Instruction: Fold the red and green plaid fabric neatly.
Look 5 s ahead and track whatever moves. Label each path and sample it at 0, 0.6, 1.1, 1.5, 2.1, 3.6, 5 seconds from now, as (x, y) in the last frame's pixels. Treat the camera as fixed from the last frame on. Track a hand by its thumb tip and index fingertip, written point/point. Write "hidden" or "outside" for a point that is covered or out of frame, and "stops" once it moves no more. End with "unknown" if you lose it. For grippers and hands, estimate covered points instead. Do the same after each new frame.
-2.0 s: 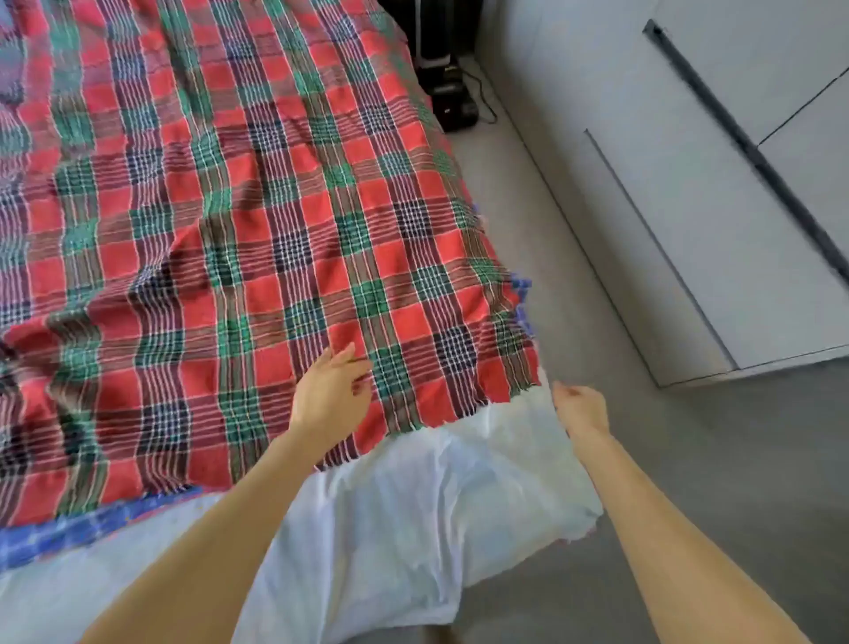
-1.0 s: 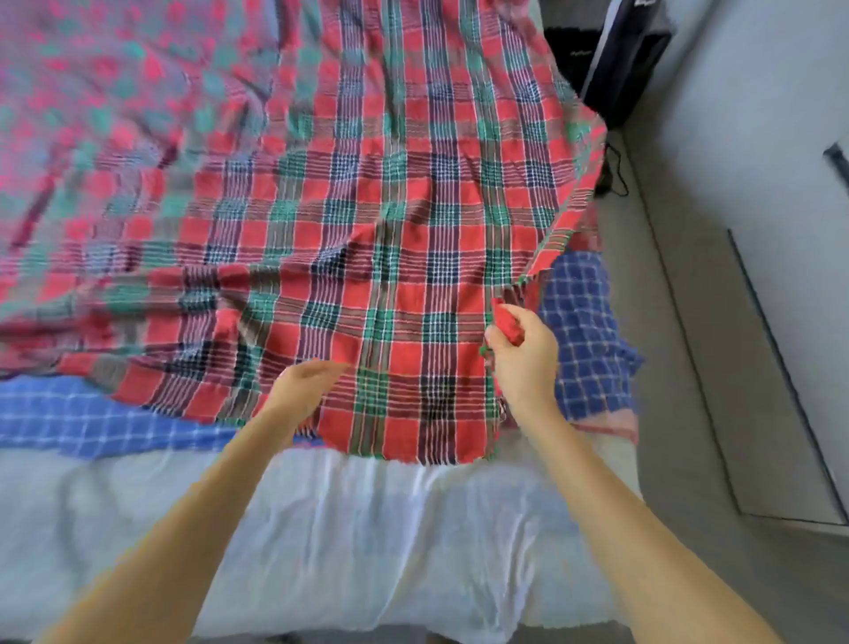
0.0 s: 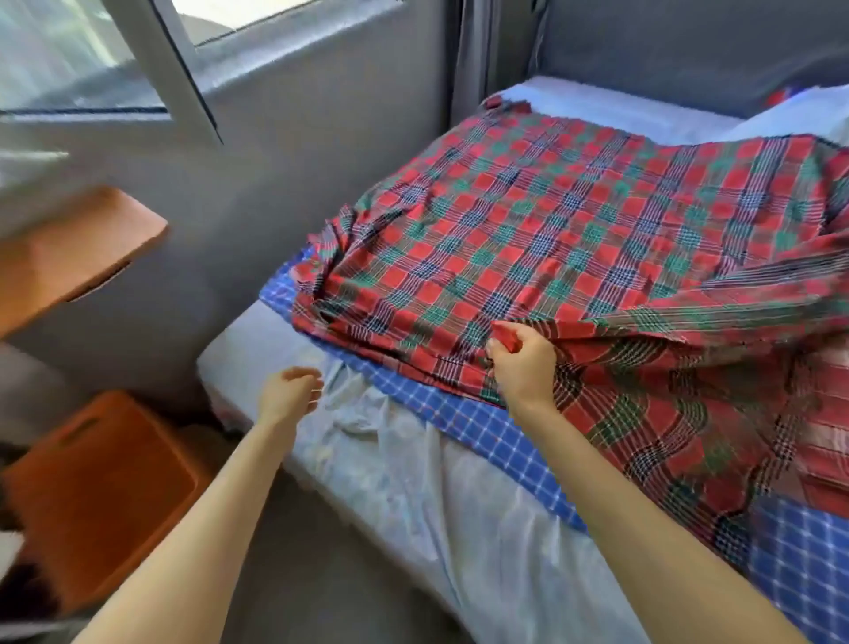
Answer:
red and green plaid fabric: (610, 272) (465, 217) (424, 201) (441, 225) (431, 182) (455, 189) (449, 174)
left hand: (314, 379)/(321, 372) (266, 262)/(263, 265) (291, 244)/(292, 240) (317, 246)/(315, 246) (342, 191)/(341, 200) (309, 170)/(314, 166) (319, 102)/(317, 105)
right hand: (492, 339)/(495, 324) (318, 235)/(326, 228) (360, 247)/(360, 252) (372, 252)/(372, 254) (343, 213)/(335, 190) (396, 219)/(399, 217) (326, 168)/(345, 169)

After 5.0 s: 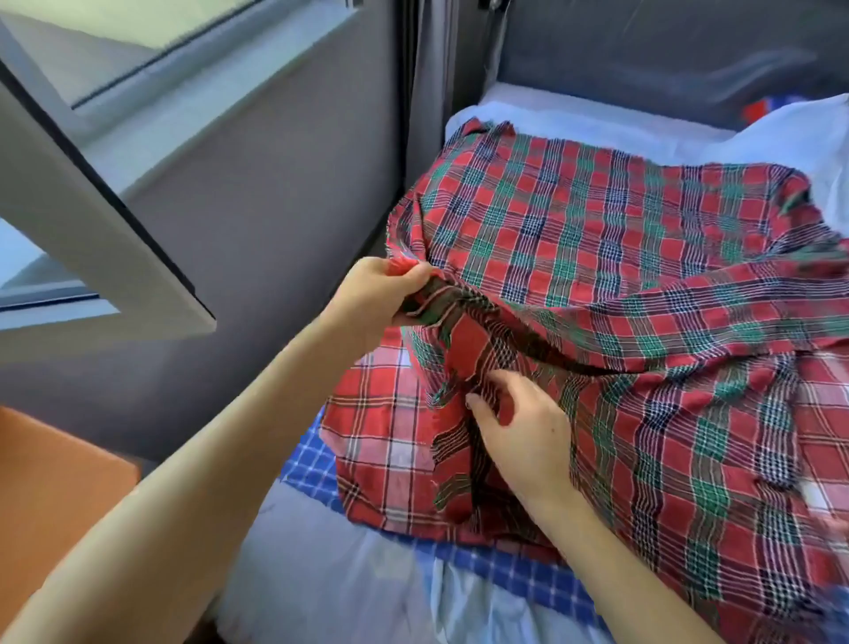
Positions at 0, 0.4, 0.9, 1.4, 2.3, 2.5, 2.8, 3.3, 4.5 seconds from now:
red and green plaid fabric: (617, 332) (742, 347) outside outside outside outside outside outside outside
left hand: (431, 269)/(436, 282) (538, 142)/(533, 157) outside (503, 204)/(512, 216) outside outside unknown
right hand: (472, 385)/(489, 371) (605, 378)/(613, 364) (689, 350)/(705, 356) outside outside outside outside outside outside

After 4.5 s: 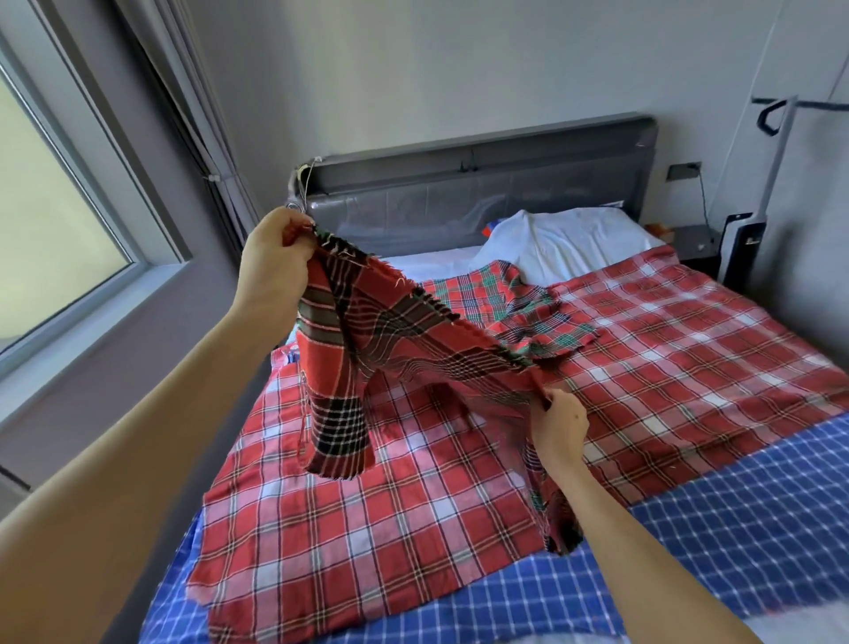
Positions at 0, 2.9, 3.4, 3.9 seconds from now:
red and green plaid fabric: (444, 345) hidden (610, 566) (590, 592)

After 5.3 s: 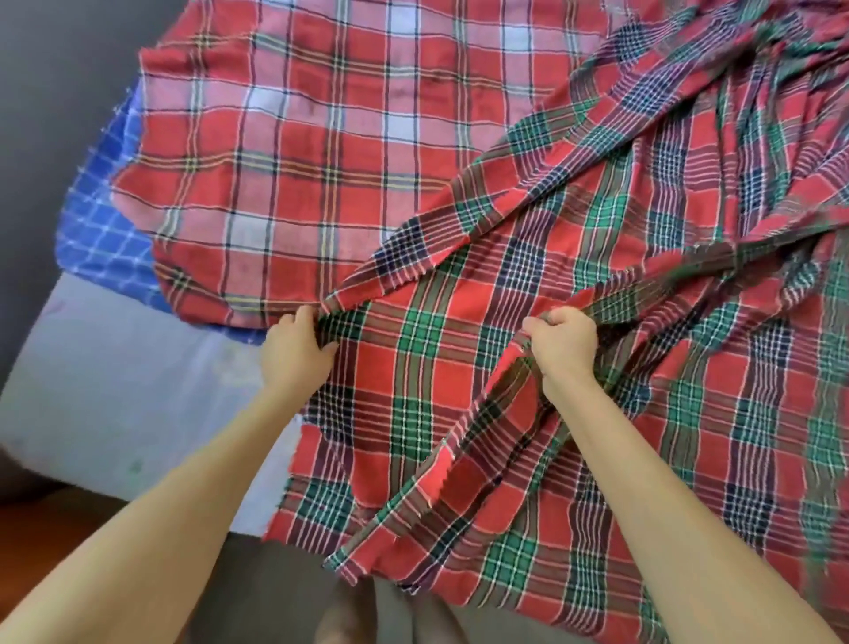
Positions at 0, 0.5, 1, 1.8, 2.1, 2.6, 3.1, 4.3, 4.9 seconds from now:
red and green plaid fabric: (597, 345) (540, 324) (499, 368) (512, 332) (578, 252) (635, 179) (630, 142) (551, 174) (537, 102)
left hand: (330, 340)/(309, 326) (328, 441)/(318, 449) (335, 447)/(312, 484) (284, 367)/(290, 368) (352, 261)/(365, 260) (517, 190)/(495, 200) (510, 154)/(499, 162) (513, 187)/(507, 194) (388, 77)/(383, 87)
right hand: (528, 322)/(551, 332) (417, 293)/(415, 286) (409, 274)/(410, 263) (370, 294)/(365, 283) (484, 201)/(482, 207) (554, 176)/(561, 177) (561, 126)/(559, 132) (631, 198)/(625, 226) outside

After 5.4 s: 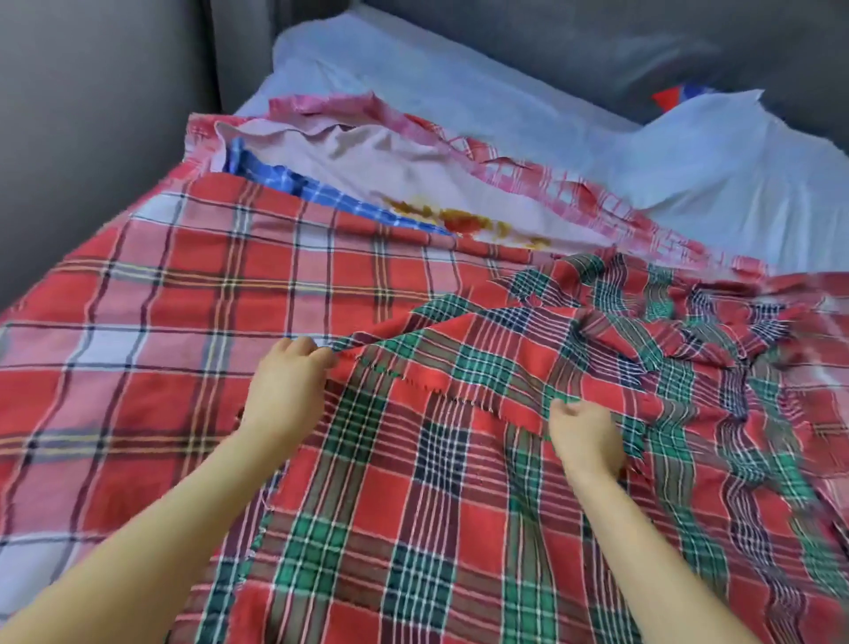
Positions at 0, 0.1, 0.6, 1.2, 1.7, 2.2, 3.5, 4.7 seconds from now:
red and green plaid fabric: (531, 438) (536, 437) (590, 435) (612, 434) (680, 483) outside outside outside
left hand: (299, 389)/(320, 379) (334, 370)/(353, 360) (472, 363)/(474, 365) (521, 315)/(508, 314) (665, 246)/(659, 241) outside/(835, 609) outside outside
right hand: (565, 402)/(556, 431) (600, 424)/(605, 460) (674, 493)/(671, 495) (576, 449)/(550, 425) (683, 442)/(688, 462) (754, 588)/(763, 601) outside/(822, 582) unknown

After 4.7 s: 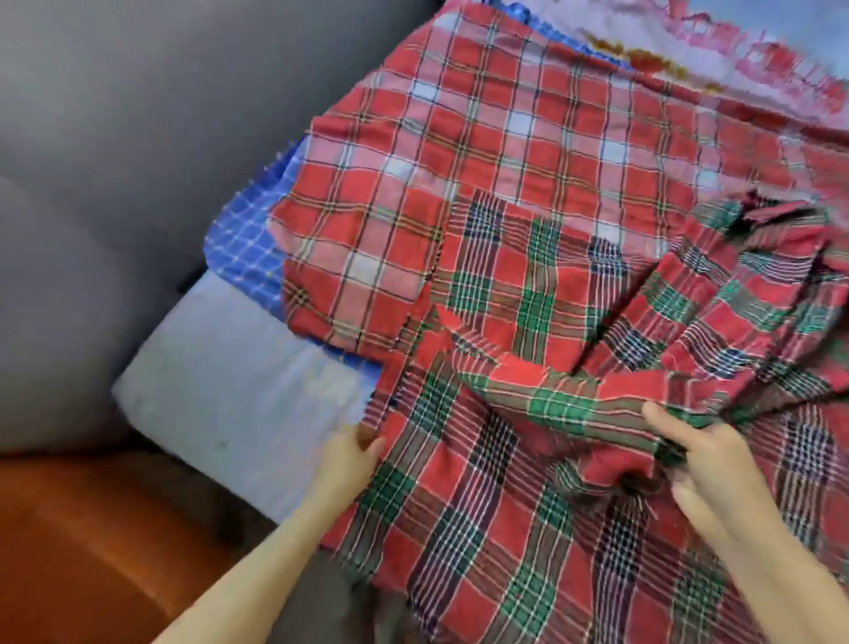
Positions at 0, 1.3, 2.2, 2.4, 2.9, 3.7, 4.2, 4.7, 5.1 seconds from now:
red and green plaid fabric: (597, 425) (543, 551) outside outside outside (564, 570) outside outside outside
left hand: (380, 441)/(373, 449) outside outside outside outside outside outside outside outside
right hand: (635, 406)/(630, 400) outside outside outside outside (499, 562)/(512, 551) outside outside outside

